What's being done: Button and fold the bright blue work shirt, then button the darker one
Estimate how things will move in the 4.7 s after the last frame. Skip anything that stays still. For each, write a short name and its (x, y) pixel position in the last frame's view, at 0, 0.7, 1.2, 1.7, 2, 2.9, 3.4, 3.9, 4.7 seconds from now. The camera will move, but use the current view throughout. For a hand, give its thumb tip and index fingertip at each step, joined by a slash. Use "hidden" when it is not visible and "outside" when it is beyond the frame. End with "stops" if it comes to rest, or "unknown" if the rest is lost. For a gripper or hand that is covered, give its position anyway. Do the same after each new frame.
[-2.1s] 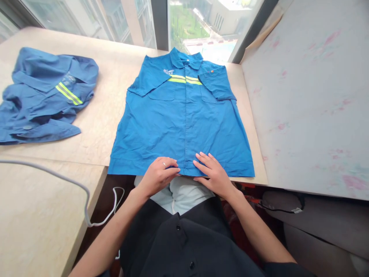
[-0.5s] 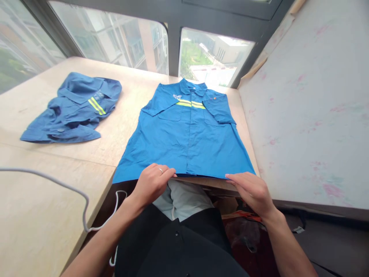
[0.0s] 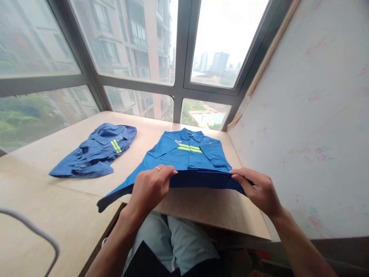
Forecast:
bright blue work shirt: (186, 162) (191, 180) (190, 187) (187, 175) (187, 175) (190, 171) (192, 171) (192, 171) (194, 181)
left hand: (172, 171)/(173, 173) (179, 145)/(178, 147) (170, 159)/(159, 158) (168, 136)/(162, 140) (169, 145)/(162, 148) (186, 150)/(183, 144) (189, 158)/(185, 151) (187, 165)/(186, 160) (141, 179)/(137, 177)
right hand: (234, 175)/(230, 175) (242, 151)/(237, 154) (214, 156)/(215, 159) (208, 145)/(210, 149) (207, 148)/(210, 152) (205, 146)/(209, 148) (219, 153)/(223, 151) (222, 159)/(226, 155) (221, 160)/(220, 157)

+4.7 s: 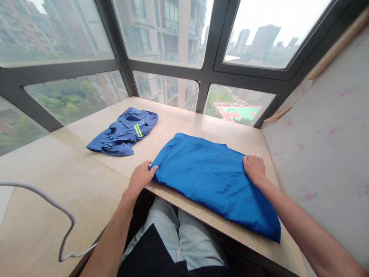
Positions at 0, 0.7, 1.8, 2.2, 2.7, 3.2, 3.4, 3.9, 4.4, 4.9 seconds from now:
bright blue work shirt: (210, 178) (209, 175) (209, 173) (208, 172) (209, 171) (208, 171) (207, 170) (208, 170) (208, 172) (209, 175)
left hand: (156, 165)/(153, 163) (145, 164)/(146, 169) (141, 175)/(141, 173) (144, 175)/(147, 174) (142, 175)/(146, 175) (145, 185)/(146, 179) (142, 179)/(145, 177) (156, 175)/(153, 169) (146, 175)/(140, 171) (145, 174)/(143, 173)
right hand: (247, 161)/(246, 158) (247, 161)/(247, 160) (205, 204)/(201, 193) (209, 205)/(205, 198) (215, 204)/(211, 198) (214, 205)/(212, 198) (215, 205)/(212, 198) (216, 207)/(211, 199) (216, 210)/(212, 202) (216, 212)/(212, 204)

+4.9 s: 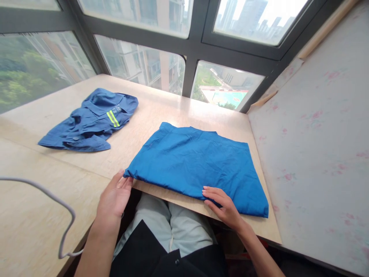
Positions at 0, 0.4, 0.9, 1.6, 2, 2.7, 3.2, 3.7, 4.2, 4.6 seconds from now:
bright blue work shirt: (199, 165) (203, 171) (198, 169) (212, 174) (214, 172) (199, 157) (198, 166) (197, 164) stops
left hand: (126, 173)/(123, 172) (133, 171)/(132, 167) (126, 174)/(133, 169) (176, 192)/(180, 165) (173, 197)/(178, 169) (209, 196)/(217, 167) (227, 199)/(226, 179) (235, 197)/(232, 178) (241, 197)/(240, 181) (237, 207)/(237, 184)
right hand: (207, 202)/(203, 195) (211, 205)/(206, 202) (190, 181)/(188, 177) (158, 139)/(169, 135) (167, 132)/(170, 130) (194, 120)/(197, 119) (212, 141)/(212, 142) (218, 136)/(215, 138) (220, 134)/(217, 137) (219, 134)/(217, 135)

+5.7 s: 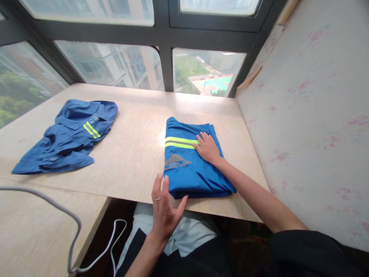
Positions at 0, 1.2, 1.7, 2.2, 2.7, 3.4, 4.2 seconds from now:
bright blue work shirt: (193, 158) (191, 176) (192, 174) (193, 172) (193, 172) (194, 170) (195, 166)
left hand: (181, 194)/(167, 178) (162, 155)/(163, 157) (173, 133)/(178, 139) (175, 136)/(171, 137) (170, 131)/(172, 134) (177, 132)/(172, 137) (164, 168)/(164, 168)
right hand: (194, 144)/(197, 136) (197, 157)/(195, 147) (197, 158)/(194, 148) (200, 157)/(198, 147) (212, 141)/(215, 138) (214, 138)/(220, 141) (216, 138)/(220, 141)

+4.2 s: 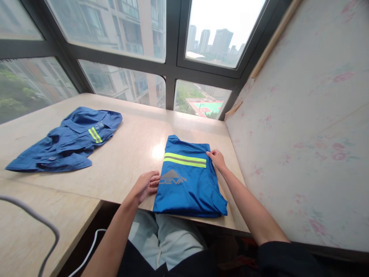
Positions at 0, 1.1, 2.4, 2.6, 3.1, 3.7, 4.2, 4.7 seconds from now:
bright blue work shirt: (187, 177) (189, 179) (191, 177) (189, 178) (194, 181) (214, 176) (219, 175) (217, 169)
left hand: (161, 174)/(160, 175) (173, 172)/(174, 174) (173, 170)/(174, 171) (175, 172)/(175, 172) (178, 176)/(173, 169) (209, 203)/(212, 192) (210, 200)/(213, 187) (211, 202)/(212, 180)
right hand: (207, 152)/(210, 155) (209, 152)/(212, 156) (212, 169)/(216, 159) (198, 178)/(201, 165) (198, 188)/(203, 176) (224, 183)/(224, 175) (230, 182)/(231, 174) (228, 174)/(228, 168)

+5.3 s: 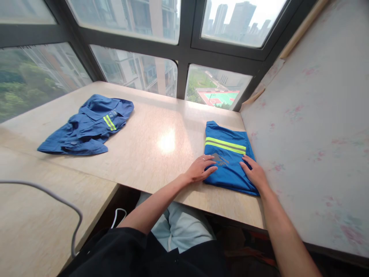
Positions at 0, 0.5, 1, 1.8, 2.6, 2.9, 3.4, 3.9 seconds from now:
darker blue work shirt: (91, 127) (91, 127) (91, 127) (90, 123) (165, 139) (174, 144) (172, 160) (168, 161)
left hand: (215, 169)/(217, 165) (154, 148)/(158, 146) (139, 149)/(141, 148) (138, 149)/(142, 149) (141, 151)/(140, 152) (134, 150)/(155, 146) (157, 183)/(149, 200) (147, 154)/(149, 157)
right hand: (240, 163)/(239, 159) (221, 149)/(223, 147) (98, 151)/(97, 139) (102, 129)/(108, 133) (224, 144)/(223, 150) (224, 157)/(220, 163) (222, 161)/(217, 160) (211, 167)/(205, 162)

